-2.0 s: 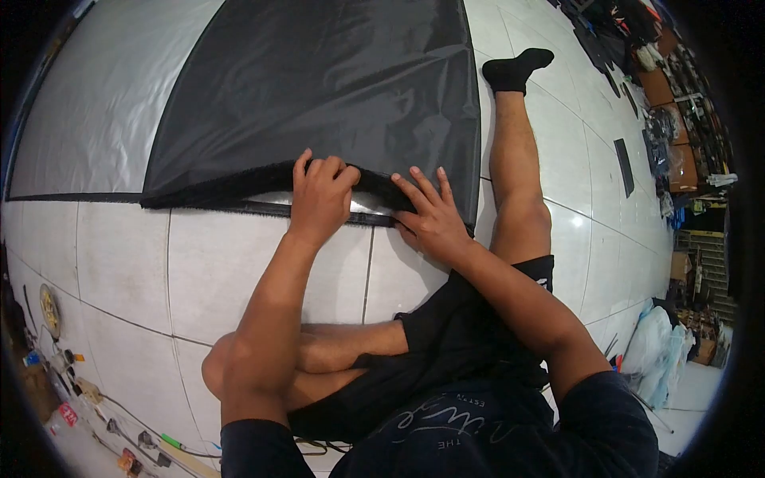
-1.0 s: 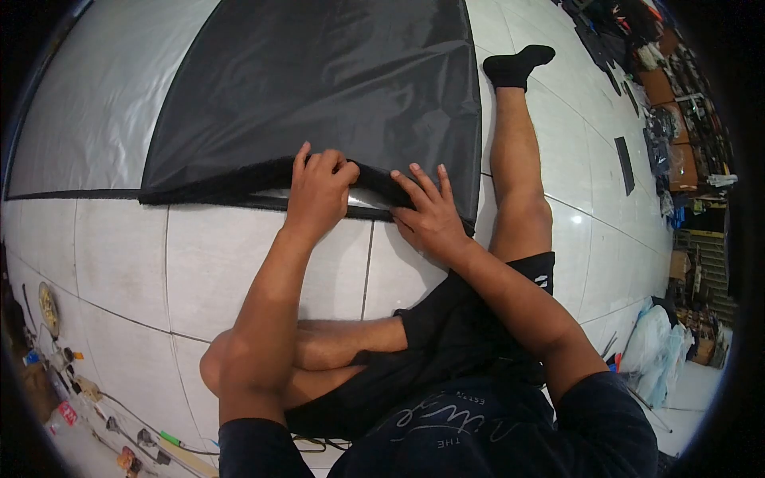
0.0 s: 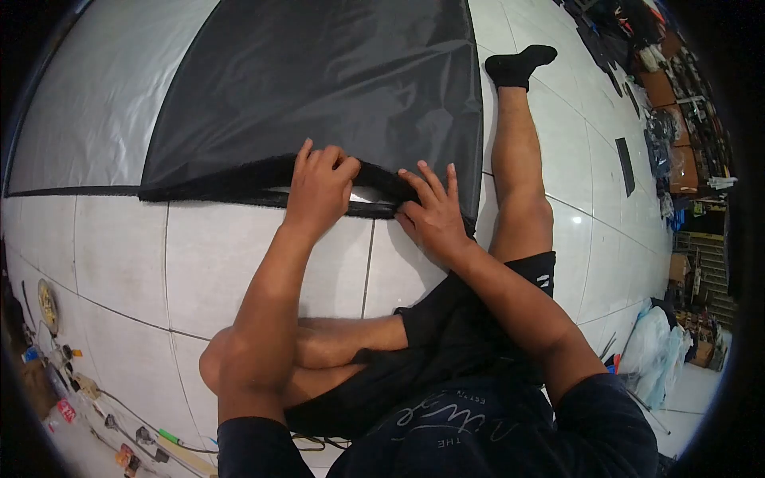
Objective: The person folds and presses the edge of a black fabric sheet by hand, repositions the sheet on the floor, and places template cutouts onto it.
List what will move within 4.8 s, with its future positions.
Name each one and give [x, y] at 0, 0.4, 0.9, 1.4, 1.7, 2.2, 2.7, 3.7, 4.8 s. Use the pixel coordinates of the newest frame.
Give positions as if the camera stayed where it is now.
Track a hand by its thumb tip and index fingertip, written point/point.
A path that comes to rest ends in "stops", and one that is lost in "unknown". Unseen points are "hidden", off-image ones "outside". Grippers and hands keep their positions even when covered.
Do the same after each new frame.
left hand: [345, 177]/[350, 171] [345, 188]/[353, 184] [351, 180]/[354, 174] [344, 187]/[356, 184] [347, 190]/[355, 183] [357, 196]/[356, 185] [349, 181]/[356, 176] stops
right hand: [401, 217]/[409, 215] [404, 206]/[409, 200] [400, 219]/[406, 216] [400, 212]/[405, 205] [401, 217]/[406, 209] [404, 201]/[406, 195] [402, 219]/[409, 215] [400, 224]/[403, 217] [403, 222]/[410, 218]

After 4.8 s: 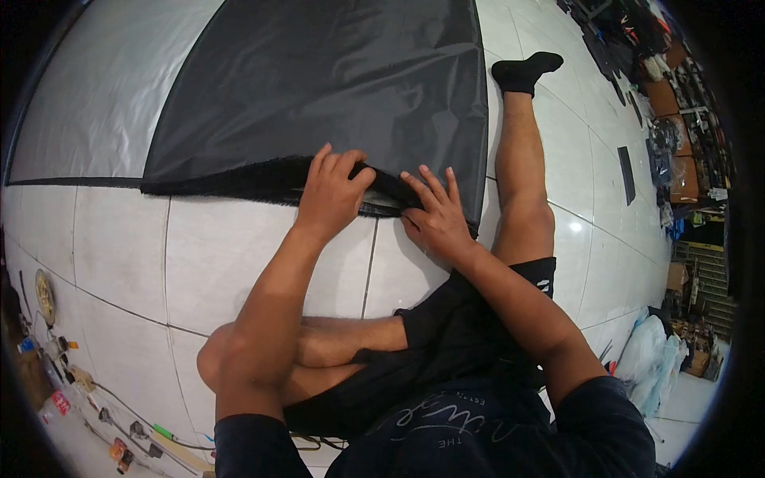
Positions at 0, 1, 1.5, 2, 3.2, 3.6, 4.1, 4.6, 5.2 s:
black fabric sheet with silver backing: [333, 88] [328, 90] [330, 89] [329, 90] [326, 92] [322, 93] stops
left hand: [360, 182]/[367, 178] [357, 193]/[365, 187] [367, 197]/[367, 187] [366, 187]/[366, 180] [370, 199]/[367, 193] [377, 196]/[368, 190] [375, 195]/[365, 188] [375, 189]/[366, 184] [374, 188]/[367, 180]
right hand: [406, 223]/[413, 219] [405, 220]/[413, 217] [409, 204]/[415, 197] [405, 223]/[413, 219] [410, 212]/[414, 202] [411, 210]/[415, 203] [414, 206]/[415, 199] [408, 208]/[409, 208] [412, 208]/[413, 201]

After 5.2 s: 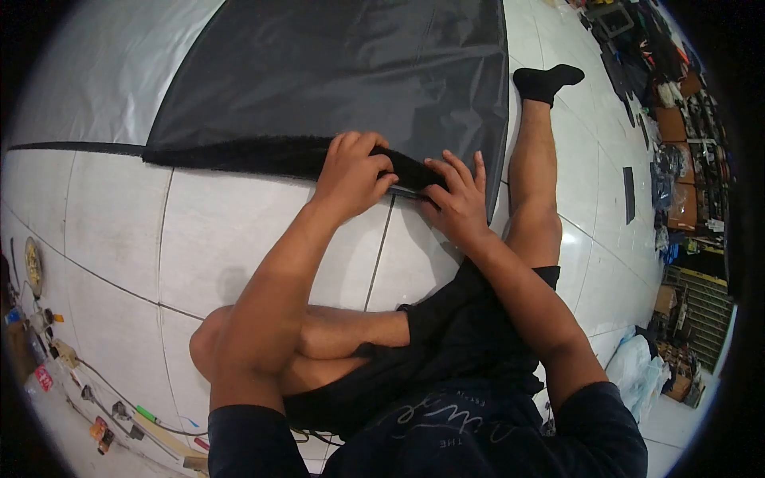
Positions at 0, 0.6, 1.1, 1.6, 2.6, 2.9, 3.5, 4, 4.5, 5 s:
black fabric sheet with silver backing: [345, 78] outside [347, 19] [347, 19] [347, 19] [347, 19] [341, 59] [353, 40] [356, 40] [360, 43]
left hand: [392, 178]/[386, 169] [383, 209]/[387, 197] unknown
right hand: [427, 202]/[429, 196] [471, 258]/[471, 245] [587, 258]/[590, 250] [544, 303]/[557, 307] [552, 281]/[563, 282] [521, 80]/[519, 85] [488, 37]/[484, 42] [488, 38]/[485, 43] [490, 32]/[487, 39] [489, 31]/[490, 40]

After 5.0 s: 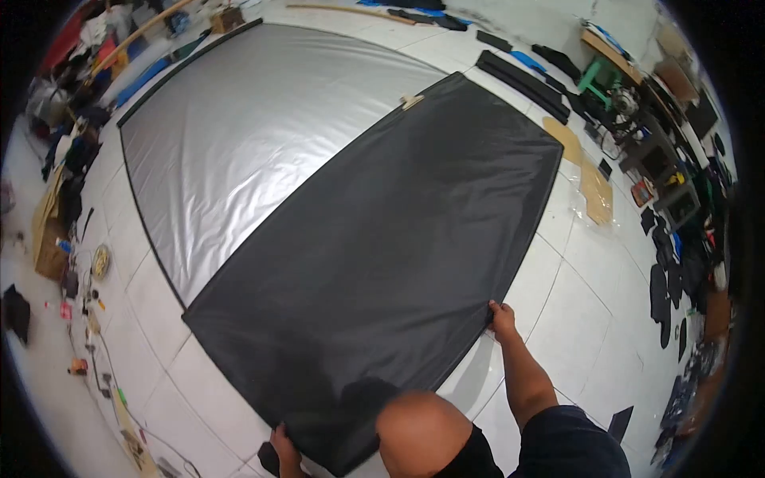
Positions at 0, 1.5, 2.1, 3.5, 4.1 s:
black fabric sheet with silver backing: [394, 257] [404, 223] stops
tan rounded template cutout: [565, 140] [565, 140] [565, 140] [564, 132] [561, 112]
left hand: [284, 426]/[283, 417] [410, 397]/[384, 367] [429, 380]/[402, 354] [532, 233]/[517, 223] [529, 231]/[512, 221]
right hand: [489, 299]/[488, 307] [535, 270]/[539, 250] [537, 267]/[540, 247] [576, 150]/[576, 150] [576, 135]/[573, 131]

